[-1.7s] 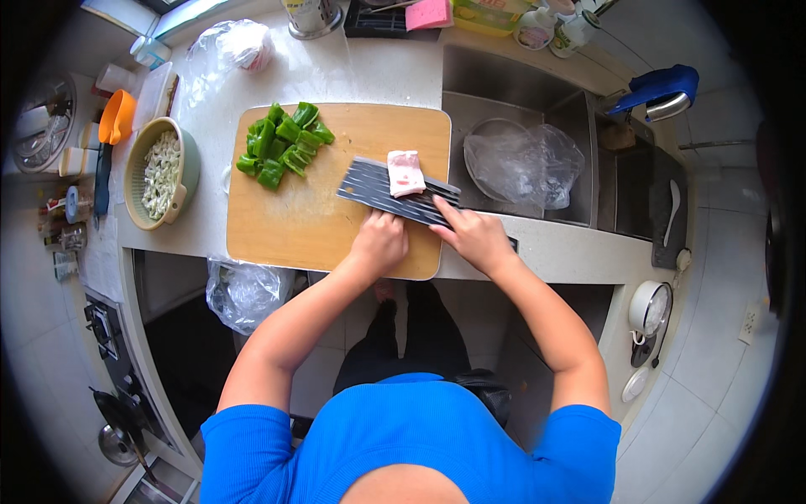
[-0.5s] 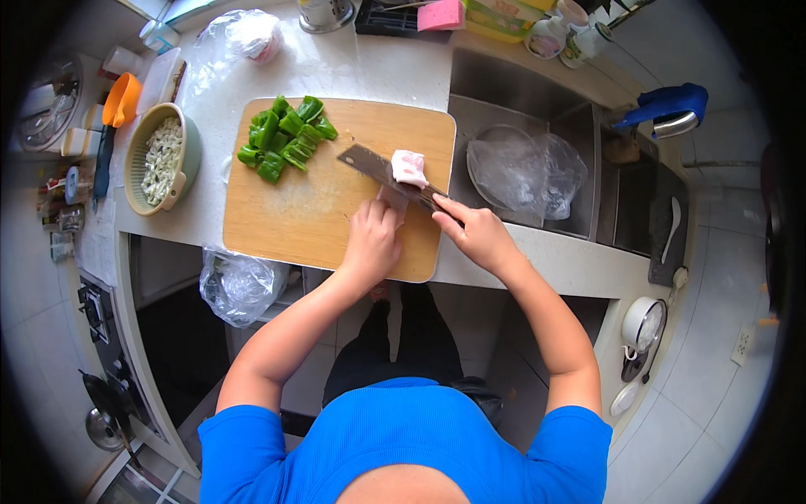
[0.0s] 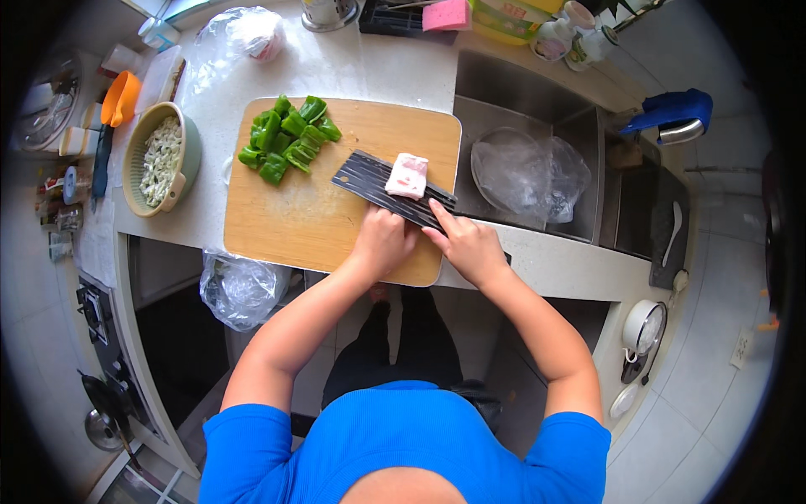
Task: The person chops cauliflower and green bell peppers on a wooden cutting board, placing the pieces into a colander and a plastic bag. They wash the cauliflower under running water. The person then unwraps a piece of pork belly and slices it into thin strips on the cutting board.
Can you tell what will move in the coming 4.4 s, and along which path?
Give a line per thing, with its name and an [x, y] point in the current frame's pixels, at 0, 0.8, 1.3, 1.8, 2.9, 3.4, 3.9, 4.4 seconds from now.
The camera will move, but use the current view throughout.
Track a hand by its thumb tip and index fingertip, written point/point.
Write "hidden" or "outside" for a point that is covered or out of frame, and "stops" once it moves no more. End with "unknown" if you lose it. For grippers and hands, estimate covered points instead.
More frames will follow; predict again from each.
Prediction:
dark striped cleaver: [390, 192] [364, 181] [389, 200] [384, 194] [388, 132] [410, 205] [383, 191] [372, 183]
small pork belly piece: [407, 176] [392, 169] [426, 194] [429, 193] [426, 152] [426, 152] [415, 184] [408, 177]
left hand: [413, 226]/[414, 209] [410, 223]/[405, 217] [413, 238]/[412, 225] [416, 233]/[410, 226] [415, 230]/[415, 196] [422, 232]/[425, 212] [417, 232]/[412, 230] [419, 230]/[412, 225]
right hand: [425, 232]/[433, 202] [408, 215]/[414, 185] [427, 241]/[440, 217] [422, 235]/[438, 216] [436, 158]/[425, 166] [447, 249]/[459, 220] [423, 228]/[431, 195] [414, 218]/[423, 187]

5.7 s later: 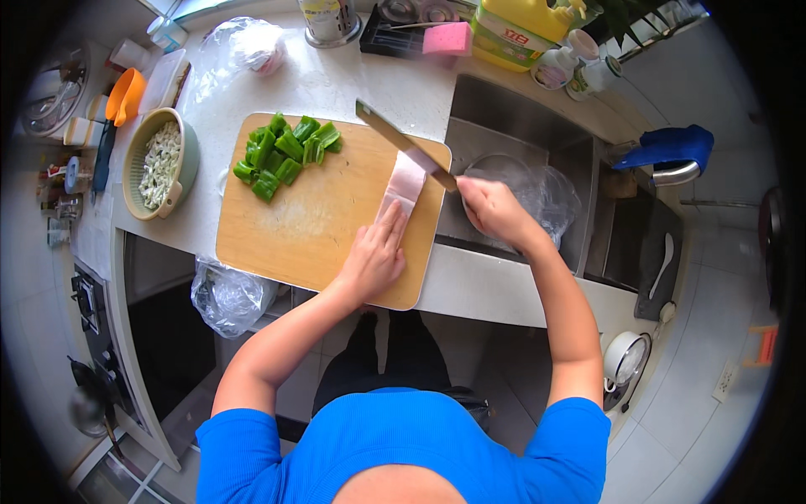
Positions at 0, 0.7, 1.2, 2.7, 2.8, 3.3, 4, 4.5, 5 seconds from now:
dark striped cleaver: [405, 145] [386, 214] [358, 201] [370, 169] [377, 183] [439, 181] [443, 179] [448, 191] [482, 191]
long pork belly strip: [402, 192] hidden hidden [388, 208] [386, 214] [378, 242] stops
small pork belly piece: hidden [402, 173] [402, 173] [395, 136] [400, 141] [400, 141] [400, 141] [400, 141] [411, 151]
handful of green pepper pieces: [327, 137] [327, 137] [327, 137] [327, 137] [327, 137] [323, 95] [296, 137] [298, 144] [301, 145]
left hand: [399, 252]/[402, 214] [405, 249]/[402, 235] [405, 250]/[395, 242] [404, 245]/[401, 209] [403, 243]/[403, 209] [319, 108]/[321, 90] [296, 151]/[297, 138] [305, 148]/[302, 141] [395, 167]/[418, 148]
right hand: [456, 183]/[455, 204] [424, 250]/[432, 218] [399, 237]/[408, 207] [406, 202]/[414, 178] [418, 216]/[424, 193] [483, 240]/[462, 232] [482, 241]/[460, 258] [487, 256]/[468, 278] [509, 261]/[489, 289]

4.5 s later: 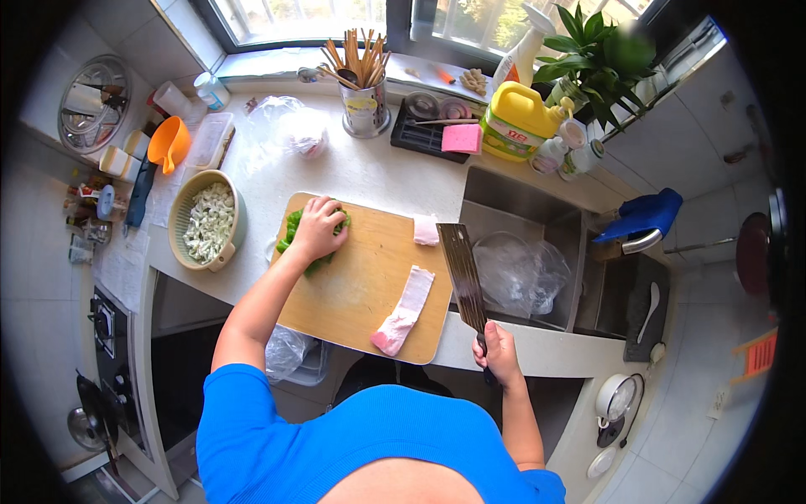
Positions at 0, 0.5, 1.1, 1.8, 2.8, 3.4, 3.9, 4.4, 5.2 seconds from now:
dark striped cleaver: [462, 272] [487, 271] [506, 284] [506, 300] [393, 332] [373, 336] [369, 336] [360, 334] [353, 326]
long pork belly strip: [405, 310] [405, 310] [405, 310] [392, 322] [372, 306] [379, 294] stops
small pork belly piece: [426, 229] [432, 237] [430, 247] stops
left hand: [345, 227]/[343, 221] [418, 247]/[437, 233] [404, 240]/[405, 222] [397, 302]/[392, 296] [354, 361]/[357, 350] [376, 345]/[380, 335] [388, 343]/[389, 332] [396, 340]/[390, 323] [394, 341]/[385, 320]
right hand: [490, 321]/[476, 338] [507, 324]/[491, 346] [519, 336]/[503, 354] [523, 351]/[506, 369] [441, 363]/[431, 337] [407, 368]/[407, 343] [405, 360]/[404, 338] [395, 356]/[393, 332] [388, 351]/[386, 327]

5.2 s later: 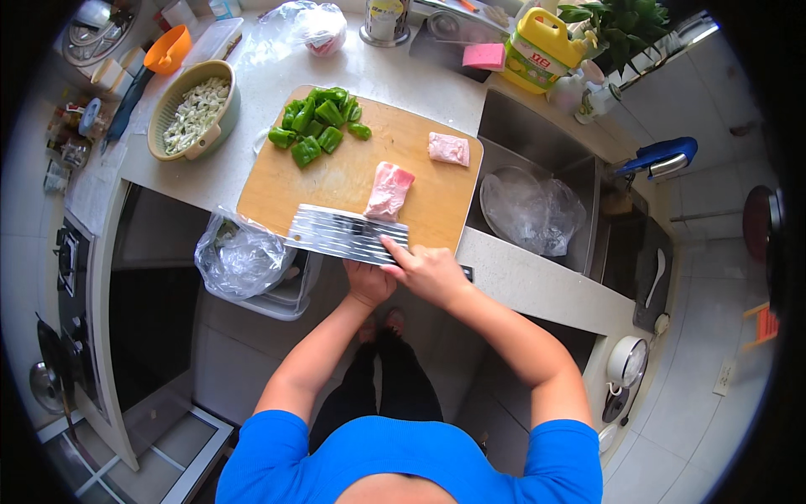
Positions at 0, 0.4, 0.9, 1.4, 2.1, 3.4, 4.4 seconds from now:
dark striped cleaver: [349, 236] [393, 247] [387, 241] [376, 237] [370, 167] [383, 237] [371, 229]
left hand: [398, 260]/[388, 234] [394, 258]/[390, 235] [396, 257]/[392, 232] [392, 257]/[392, 235] [390, 258]/[387, 258] [392, 258]/[394, 238] [398, 257]/[397, 237]
right hand: [390, 270]/[389, 239] [429, 284]/[431, 252] [419, 278]/[422, 245] [409, 273]/[413, 241] [402, 201]/[401, 214] [418, 275]/[421, 244] [403, 269]/[409, 236]

